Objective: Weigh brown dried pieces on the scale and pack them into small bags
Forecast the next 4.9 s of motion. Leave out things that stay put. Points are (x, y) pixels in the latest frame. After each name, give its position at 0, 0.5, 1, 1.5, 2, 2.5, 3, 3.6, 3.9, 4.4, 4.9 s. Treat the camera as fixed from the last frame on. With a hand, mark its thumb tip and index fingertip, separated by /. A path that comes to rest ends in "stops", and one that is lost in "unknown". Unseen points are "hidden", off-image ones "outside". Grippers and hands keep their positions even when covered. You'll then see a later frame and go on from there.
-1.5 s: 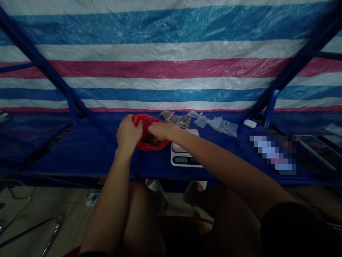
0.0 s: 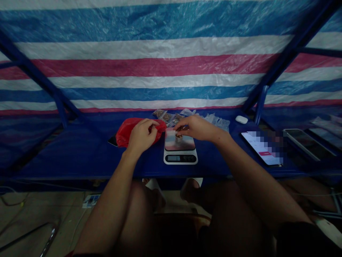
left hand: (154, 127)/(159, 126) (148, 129)/(153, 128) (145, 140)/(150, 138) (143, 140)/(150, 138) (144, 136)/(148, 135) (146, 128)/(149, 127) (175, 130)/(178, 132) (179, 134)/(183, 136) (180, 134)/(183, 136) (180, 131)/(183, 132) (170, 133)/(176, 130)
right hand: (178, 134)/(173, 134) (178, 134)/(173, 134) (188, 139)/(184, 135) (189, 143)/(187, 143) (191, 143)/(186, 143) (188, 136)/(186, 139) (180, 135)/(176, 136) (183, 129)/(180, 131) (183, 131)/(179, 132) (183, 130)/(181, 133) (184, 128)/(181, 131)

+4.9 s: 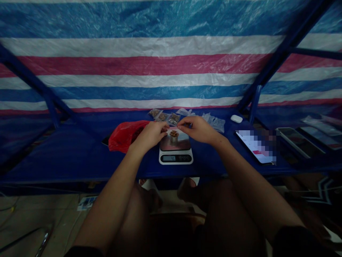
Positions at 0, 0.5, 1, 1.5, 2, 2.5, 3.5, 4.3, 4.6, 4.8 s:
left hand: (165, 133)/(171, 130) (164, 132)/(169, 130) (174, 131)/(178, 129) (175, 129)/(177, 127) (176, 133)/(180, 130) (172, 128)/(177, 124) (171, 125)/(173, 124) (162, 134)/(165, 132) (161, 135)/(166, 129) (162, 133)/(166, 129)

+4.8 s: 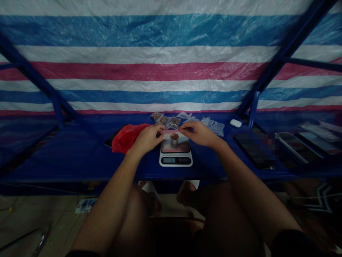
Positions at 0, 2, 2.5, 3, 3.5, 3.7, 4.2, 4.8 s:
small clear zip bag: hidden (190, 123) (190, 123) (190, 123) (189, 122) (190, 119) (171, 119) (161, 127)

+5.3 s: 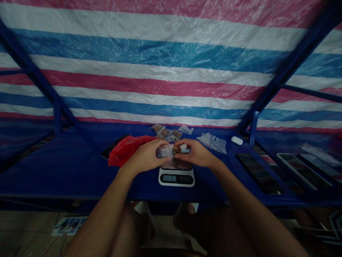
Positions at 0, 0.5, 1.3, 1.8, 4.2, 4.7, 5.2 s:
red plastic bag: (127, 149) (127, 149) (127, 149) (127, 149) (127, 149) (127, 149) (133, 154)
small clear cup: (181, 149) (182, 150) (179, 146) (177, 143) (175, 156) stops
small clear zip bag: (165, 151) (166, 151) (166, 148) (167, 147) (165, 140) stops
left hand: (168, 158)/(170, 145) (174, 157)/(173, 146) (176, 155)/(175, 140) (177, 154)/(174, 139) (154, 129)/(155, 126) (147, 132)/(149, 132) (138, 146)/(144, 144)
right hand: (176, 155)/(173, 147) (176, 156)/(172, 147) (178, 150)/(173, 142) (179, 147)/(171, 137) unknown

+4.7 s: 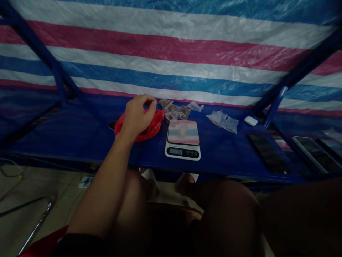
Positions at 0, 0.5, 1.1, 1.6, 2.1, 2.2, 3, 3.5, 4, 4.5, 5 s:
red plastic bag: (144, 127) (140, 125) (132, 126) (139, 124) stops
pinch of brown dried pieces: hidden hidden hidden (143, 125) (154, 106) (163, 103) (183, 119) (183, 119) (182, 130) hidden hidden
left hand: (154, 102)/(155, 104) (143, 118)/(150, 117) (138, 128)/(143, 124) (144, 133)/(143, 131) (142, 134)/(146, 134) (142, 133)/(146, 134) (144, 129)/(148, 132) (145, 128)/(149, 131) (144, 124)/(147, 125) (184, 122)/(190, 124) (184, 127)/(190, 127)

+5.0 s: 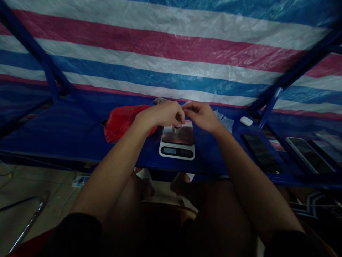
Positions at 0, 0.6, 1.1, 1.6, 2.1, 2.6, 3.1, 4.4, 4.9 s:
pinch of brown dried pieces: hidden hidden hidden hidden (147, 125) (144, 120) (158, 109) (177, 121) (176, 122)
left hand: (178, 126)/(184, 127) (180, 124)/(187, 123) (177, 120)/(182, 120) (141, 132)/(146, 130) (142, 133)/(148, 130) (142, 122)/(148, 123) (161, 114)/(166, 112) (178, 125)/(185, 123) (177, 124)/(183, 124)
right hand: (184, 112)/(180, 112) (184, 114)/(179, 113) (183, 113)/(179, 113) (181, 112)/(178, 111) (180, 113)/(177, 113) (180, 114)/(177, 114) (182, 113)/(179, 113) (181, 124)/(179, 125) (182, 124)/(180, 125)

